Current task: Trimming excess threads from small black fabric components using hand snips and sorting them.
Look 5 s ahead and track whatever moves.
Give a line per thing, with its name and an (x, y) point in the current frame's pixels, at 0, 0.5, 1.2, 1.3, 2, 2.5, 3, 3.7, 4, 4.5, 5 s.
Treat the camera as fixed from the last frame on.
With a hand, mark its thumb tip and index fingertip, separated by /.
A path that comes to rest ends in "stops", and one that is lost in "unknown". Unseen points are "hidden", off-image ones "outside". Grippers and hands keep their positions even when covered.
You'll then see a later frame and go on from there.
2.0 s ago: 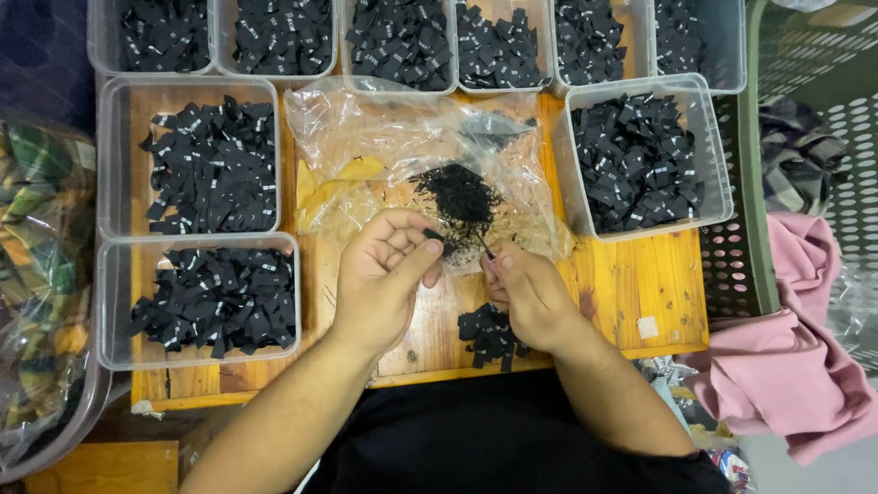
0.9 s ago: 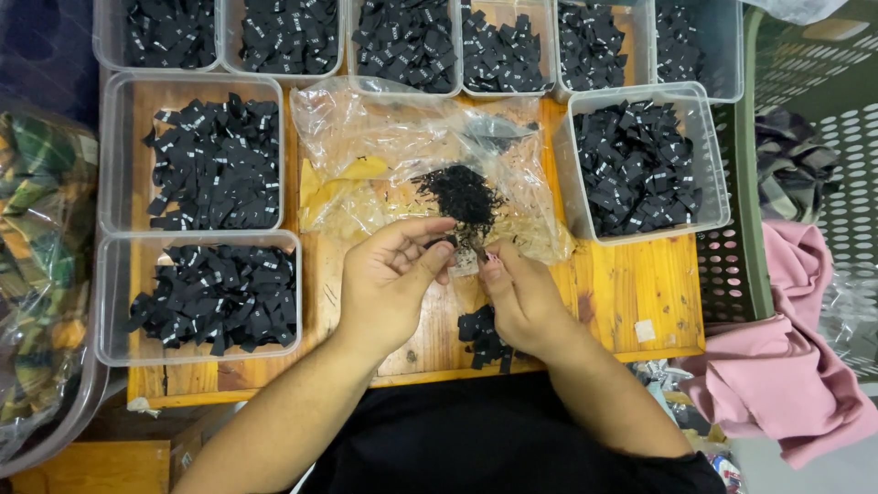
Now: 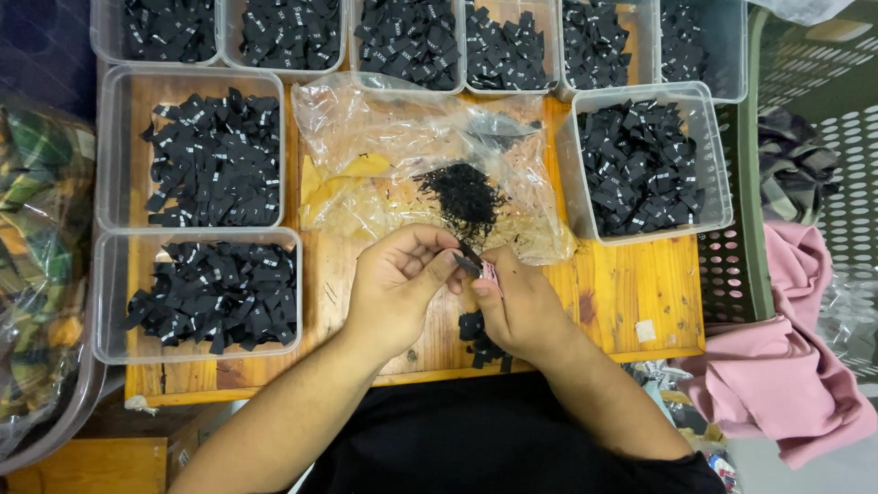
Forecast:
pink-handled thread snips: (484, 270) (484, 270) (485, 269) (485, 269) (486, 269) (485, 269) (486, 268) (497, 250) (493, 253) (499, 262) (515, 259)
small black fabric label: (460, 254) (462, 254) (464, 254) (464, 254) (464, 256) (463, 254) (464, 253) (447, 236) (448, 232) (450, 229) (445, 223)
left hand: (454, 255)/(457, 245) (456, 257)/(459, 245) (456, 257)/(462, 245) (457, 257)/(462, 245) (455, 256)/(461, 248) (455, 255)/(461, 247) (454, 256)/(460, 247) (428, 237)/(449, 223) (424, 246)/(449, 219) (439, 255)/(451, 217) (435, 249)/(446, 210)
right hand: (479, 274)/(479, 262) (485, 273)/(480, 266) (487, 274)/(482, 267) (487, 273)/(484, 268) (484, 275)/(484, 268) (483, 274)/(487, 269) (481, 274)/(488, 271) (515, 252)/(492, 273) (506, 252)/(483, 276) (494, 272)/(487, 250) (487, 265)/(496, 233)

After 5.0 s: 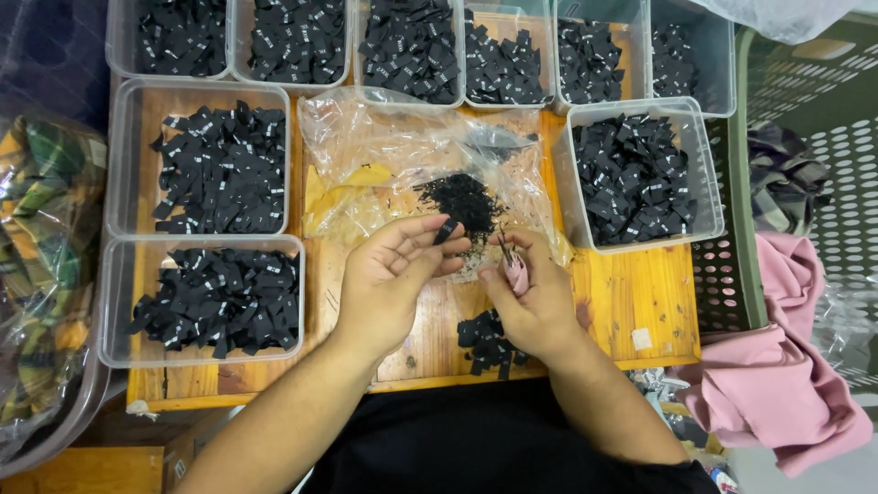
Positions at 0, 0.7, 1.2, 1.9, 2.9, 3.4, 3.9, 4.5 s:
pink-handled thread snips: (513, 266) (516, 276) (513, 278) (581, 259) (570, 262) (572, 256) (530, 281) (536, 273)
small black fabric label: (446, 231) (439, 144) hidden hidden hidden hidden hidden hidden
small black fabric label: hidden hidden hidden hidden (478, 329) (474, 325) (466, 305) (483, 283)
left hand: (436, 256)/(447, 218) (413, 145)/(422, 144) (361, 55)/(385, 48) (480, 290)/(496, 275) (471, 342)/(478, 317) (467, 334)/(474, 314) (460, 315)/(468, 273) (483, 296)/(486, 270)
right hand: (486, 272)/(495, 241) (490, 280)/(494, 251) (486, 279)/(495, 246) (554, 251)/(537, 258) (542, 255)/(526, 260) (545, 251)/(529, 254) (489, 290)/(486, 280) (493, 273)/(490, 271)

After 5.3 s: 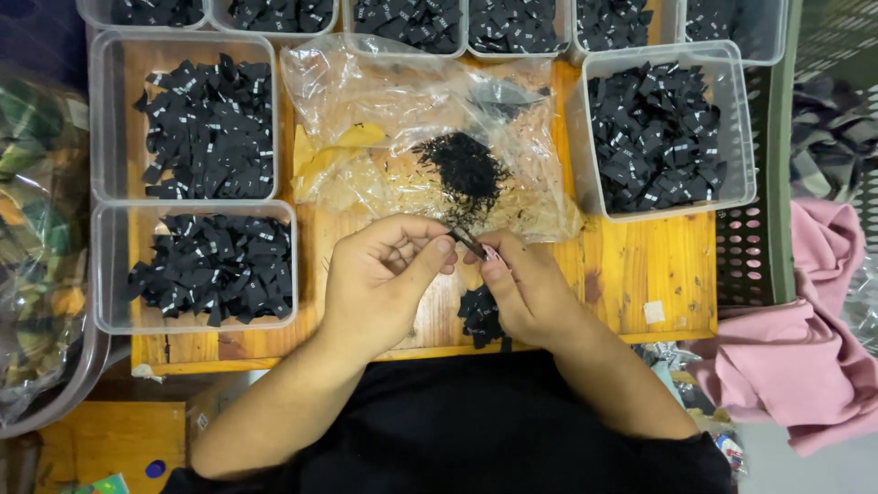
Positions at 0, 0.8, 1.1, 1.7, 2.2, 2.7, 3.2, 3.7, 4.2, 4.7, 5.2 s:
pink-handled thread snips: (484, 252) (478, 262) (478, 261) (478, 259) (477, 257) (477, 247) (503, 232) (487, 244) (477, 255) stops
left hand: (447, 244)/(451, 232) (444, 250)/(449, 243) (445, 249)/(451, 244) (447, 245)/(452, 243) (447, 245)/(450, 245) (447, 237)/(451, 235) (420, 222)/(442, 214) (438, 230)/(442, 219) (442, 240)/(447, 231) (443, 245)/(445, 236) (443, 247)/(447, 239)
right hand: (486, 254)/(464, 249) (479, 266)/(474, 265) (479, 266)/(476, 267) (481, 261)/(477, 266) (479, 260)/(477, 263) (483, 249)/(479, 260) (512, 231)/(491, 246) (496, 241)/(471, 248) (479, 258)/(470, 257) stops

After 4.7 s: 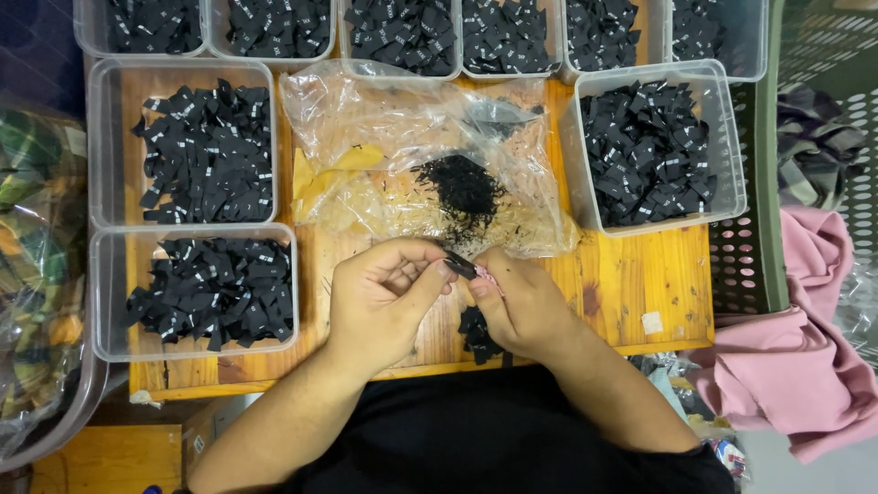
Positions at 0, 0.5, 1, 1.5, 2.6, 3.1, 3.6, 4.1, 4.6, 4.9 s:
pink-handled thread snips: (477, 274) (478, 275) (476, 274) (476, 272) (475, 269) (475, 269) (495, 251) (517, 259) (524, 245) (491, 275)
small black fabric label: (451, 259) (452, 261) (451, 261) (449, 258) (449, 254) (450, 255) (449, 252) (449, 233) (483, 245) (460, 263)
left hand: (442, 266)/(444, 256) (442, 267)/(447, 260) (442, 269)/(447, 262) (443, 264)/(447, 260) (438, 259)/(444, 252) (440, 259)/(444, 252) (444, 259)/(450, 245) (423, 258)/(443, 214) (463, 279)/(487, 232) (456, 274)/(467, 237)
right hand: (477, 275)/(471, 276) (477, 276)/(472, 279) (477, 277)/(476, 280) (475, 280)/(477, 280) (479, 272)/(473, 278) (478, 272)/(473, 279) (512, 250)/(489, 274) (487, 260)/(487, 249) (488, 251)/(489, 249) (461, 283)/(470, 274)

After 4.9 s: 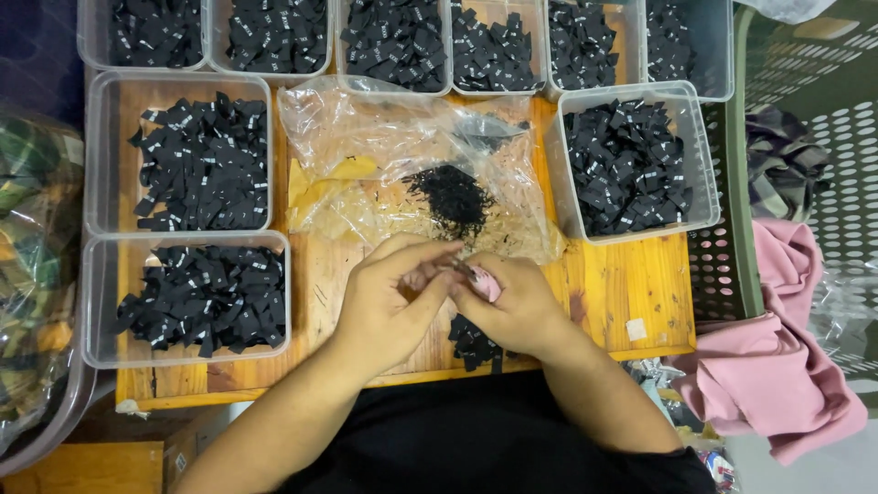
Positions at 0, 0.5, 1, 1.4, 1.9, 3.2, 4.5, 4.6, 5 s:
pink-handled thread snips: (480, 280) (493, 272) (495, 274) (503, 266) (502, 266) (471, 277) stops
left hand: (446, 277)/(457, 241) (437, 268)/(444, 237) (456, 276)/(460, 247) (444, 268)/(451, 253) (454, 277)/(457, 260) (433, 262)/(439, 253) stops
right hand: (451, 287)/(460, 280) (455, 284)/(457, 263) (456, 281)/(458, 274) (465, 277)/(465, 267) (464, 271)/(465, 267) (468, 277)/(463, 275) stops

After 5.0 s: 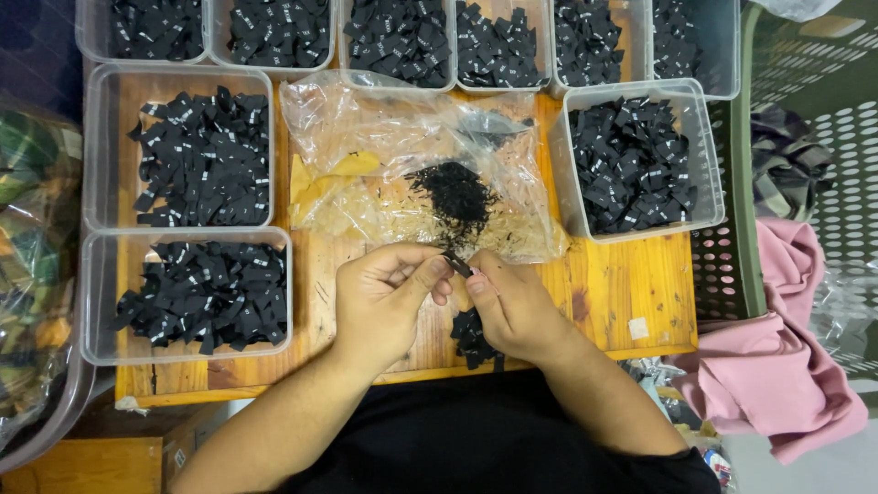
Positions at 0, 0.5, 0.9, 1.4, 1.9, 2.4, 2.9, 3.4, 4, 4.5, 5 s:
pink-handled thread snips: (472, 274) (471, 274) (471, 274) (476, 268) (473, 273) (470, 272) (495, 251) (498, 258) (475, 275) stops
right hand: (475, 272)/(465, 283) (475, 270)/(467, 286) (474, 271)/(468, 285) (496, 261)/(477, 295) (479, 270)/(466, 287) (473, 270)/(468, 284) (508, 254)/(484, 273) (492, 264)/(471, 263) (474, 276)/(468, 280) stops

